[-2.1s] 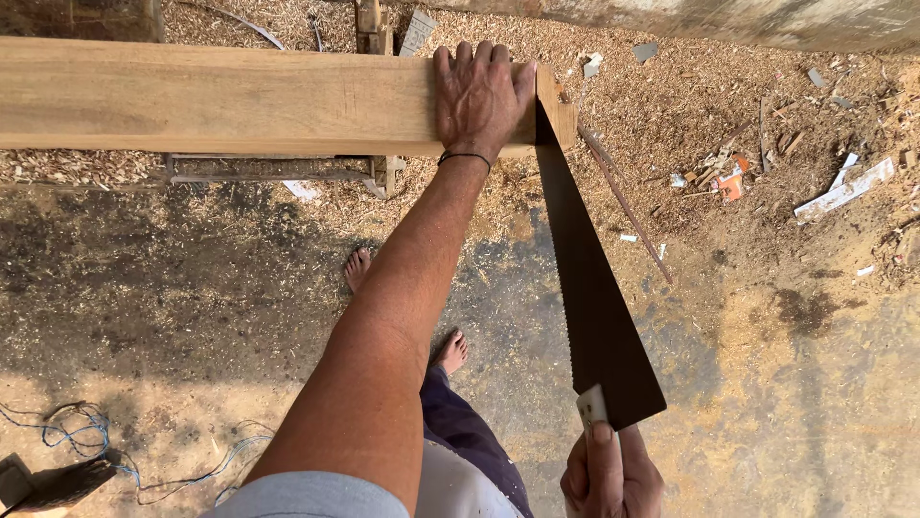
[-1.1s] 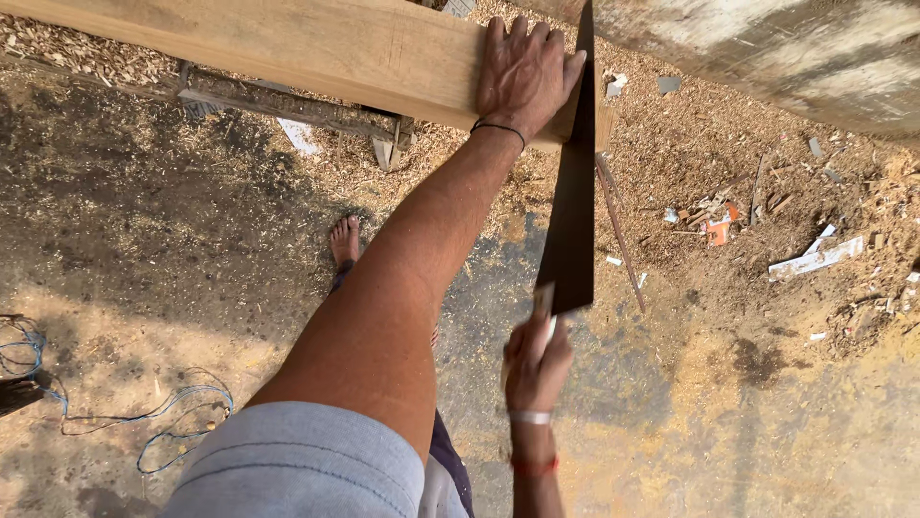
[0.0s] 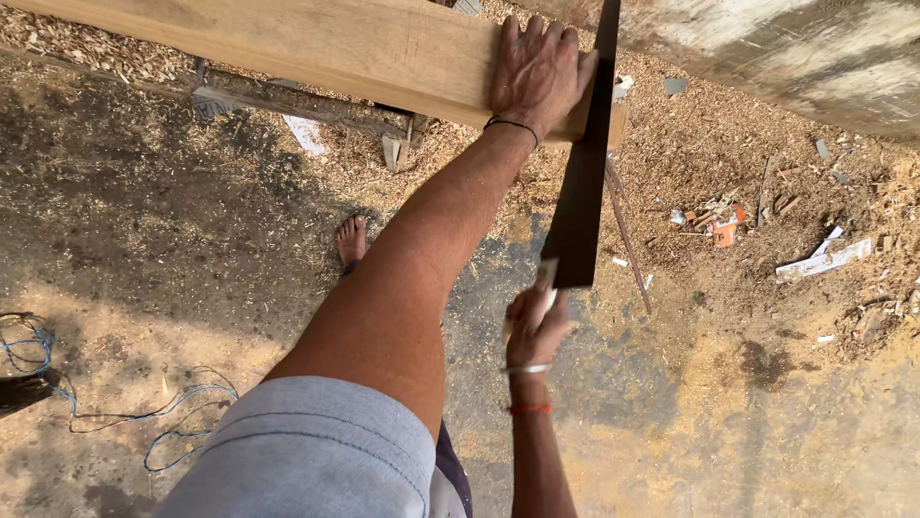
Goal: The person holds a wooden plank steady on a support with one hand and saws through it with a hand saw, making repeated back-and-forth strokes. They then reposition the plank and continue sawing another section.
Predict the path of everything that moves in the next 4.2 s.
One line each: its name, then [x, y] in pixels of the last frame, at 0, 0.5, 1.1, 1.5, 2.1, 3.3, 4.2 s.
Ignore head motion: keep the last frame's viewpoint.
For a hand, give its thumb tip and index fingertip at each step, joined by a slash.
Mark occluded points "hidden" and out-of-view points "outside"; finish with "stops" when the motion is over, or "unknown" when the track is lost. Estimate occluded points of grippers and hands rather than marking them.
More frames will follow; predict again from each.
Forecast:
hand saw with dark blade and white handle: [581, 204] [610, 283] [625, 309] [599, 192] [580, 236] [549, 307] [589, 301]
left hand: [589, 53]/[563, 40] [597, 46]/[570, 38] [587, 41]/[558, 39] [588, 34]/[564, 28] [586, 40]/[562, 33] [587, 36]/[562, 28] [591, 29]/[563, 32]
right hand: [545, 280]/[546, 263] [592, 387]/[568, 379] [610, 407]/[584, 388] [575, 280]/[555, 262] [553, 322]/[536, 311] [514, 380]/[503, 360] [559, 412]/[547, 387]

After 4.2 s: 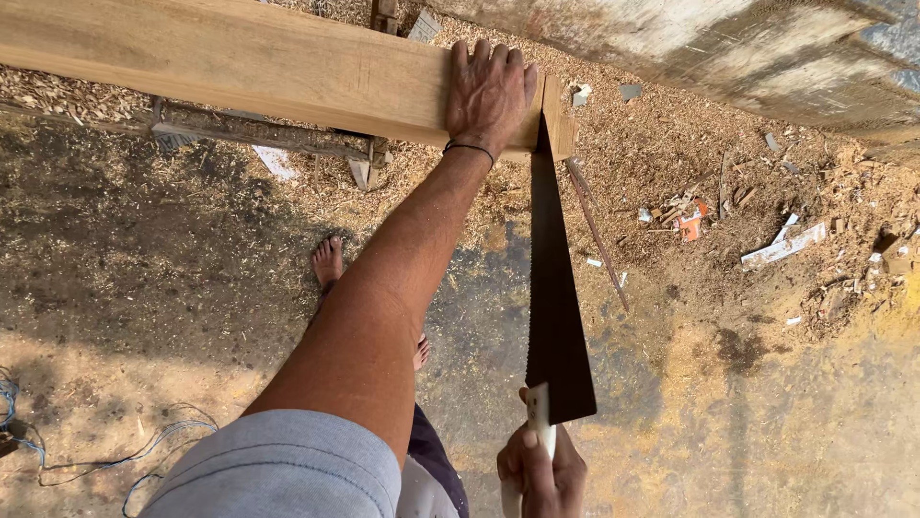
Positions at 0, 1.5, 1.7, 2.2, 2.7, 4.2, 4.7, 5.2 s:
hand saw with dark blade and white handle: [556, 317] [554, 145] [550, 329] [531, 279] [538, 189] [566, 261] [554, 204] [557, 131]
left hand: [533, 68]/[508, 71] [527, 63]/[508, 56] [529, 68]/[508, 67] [532, 59]/[511, 53] [525, 59]/[508, 43] [528, 64]/[509, 64] unknown
right hand: [539, 426]/[526, 403] [537, 220]/[511, 232] [536, 419]/[513, 404] [510, 358]/[494, 344] [511, 268]/[495, 266] [561, 347]/[527, 347] [546, 280]/[516, 285] [537, 219]/[513, 231]

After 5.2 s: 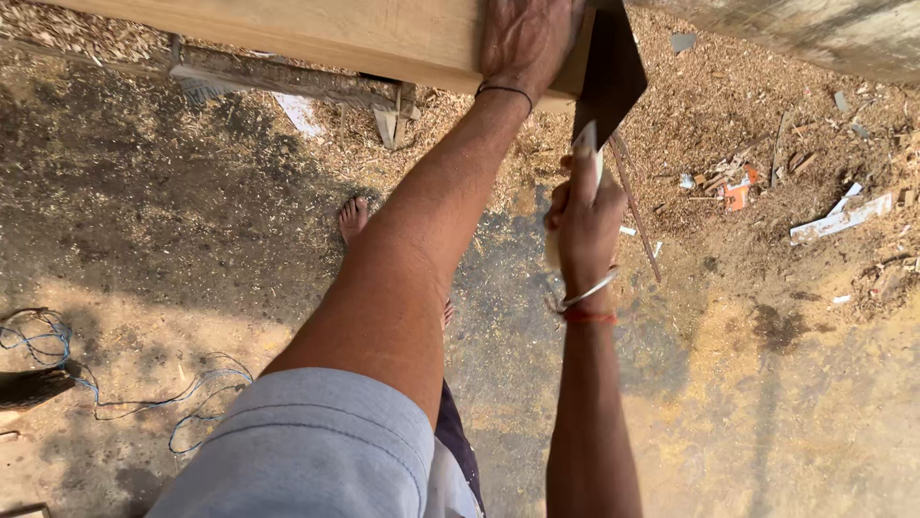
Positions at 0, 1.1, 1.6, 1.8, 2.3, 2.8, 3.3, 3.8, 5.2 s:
hand saw with dark blade and white handle: [609, 75] [601, 63] [592, 82] [563, 189] [601, 53] [552, 281] [549, 292] [568, 298] [636, 271]
right hand: [580, 177]/[551, 190] [571, 179]/[541, 189] [569, 194]/[541, 207] [536, 271]/[519, 260] [572, 168]/[547, 184] [536, 355]/[520, 344] [526, 358]/[508, 355] [541, 383]/[514, 373] [621, 359]/[586, 356]

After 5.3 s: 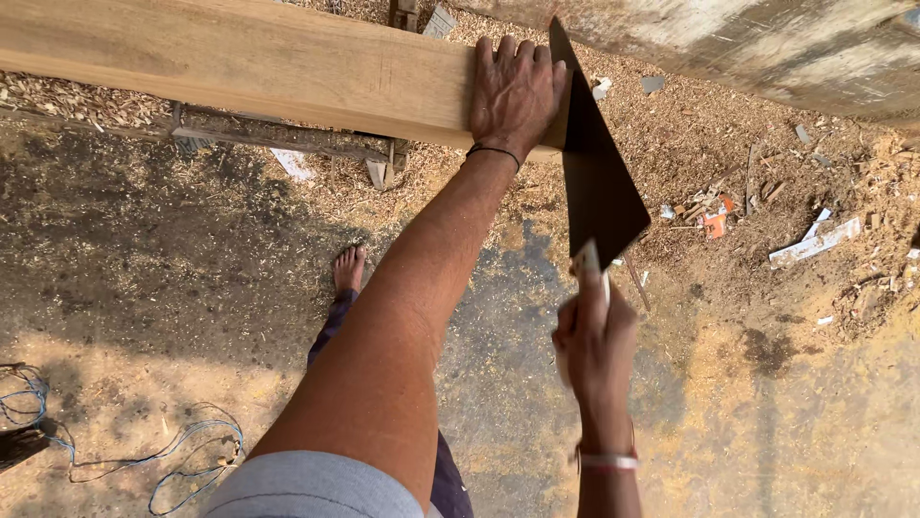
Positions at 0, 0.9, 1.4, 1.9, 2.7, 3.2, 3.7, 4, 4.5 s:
hand saw with dark blade and white handle: [599, 180] [570, 328] [549, 320] [554, 231] [586, 111] [591, 87] [589, 133] [573, 335] [553, 273]
left hand: [560, 63]/[536, 63] [561, 55]/[534, 49] [557, 59]/[535, 44] [549, 57]/[532, 42] [552, 60]/[527, 57] [559, 54]/[536, 49] stops
right hand: [599, 266]/[561, 290] [553, 404]/[535, 379] [528, 386]/[514, 365] [533, 303]/[523, 295] [574, 217]/[542, 233] [578, 188]/[545, 208] [580, 215]/[548, 237] [559, 413]/[531, 392] [535, 350]/[513, 333]

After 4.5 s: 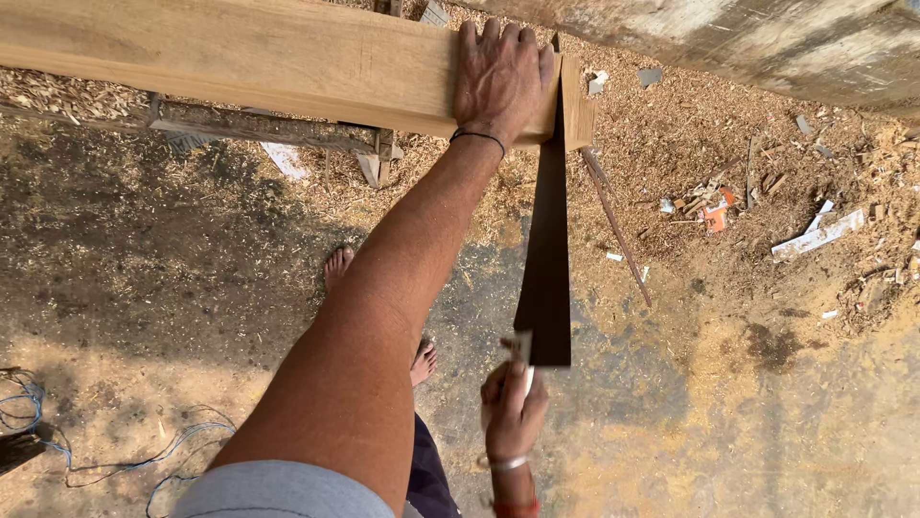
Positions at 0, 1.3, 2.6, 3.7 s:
hand saw with dark blade and white handle: [546, 266] [530, 304] [580, 279] [550, 250]
left hand: [545, 48]/[522, 40] [544, 47]/[521, 44] [545, 50]/[522, 45] [550, 32]/[529, 15]
right hand: [529, 345]/[506, 329] [504, 379]/[488, 363] [571, 378]/[535, 375] [533, 335]/[513, 319]

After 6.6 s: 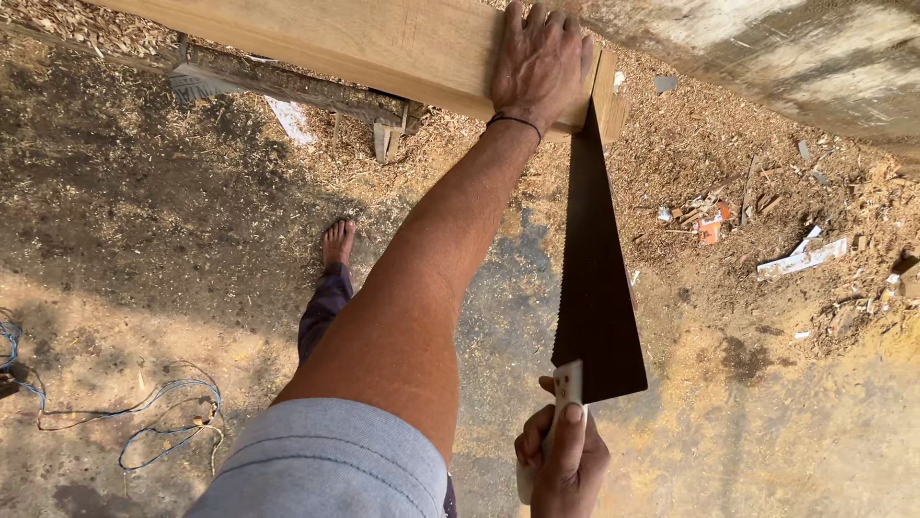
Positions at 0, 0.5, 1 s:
hand saw with dark blade and white handle: [595, 295] [569, 290] [553, 238]
right hand: [578, 384]/[543, 367] [549, 368]/[519, 350] [529, 306]/[507, 290]

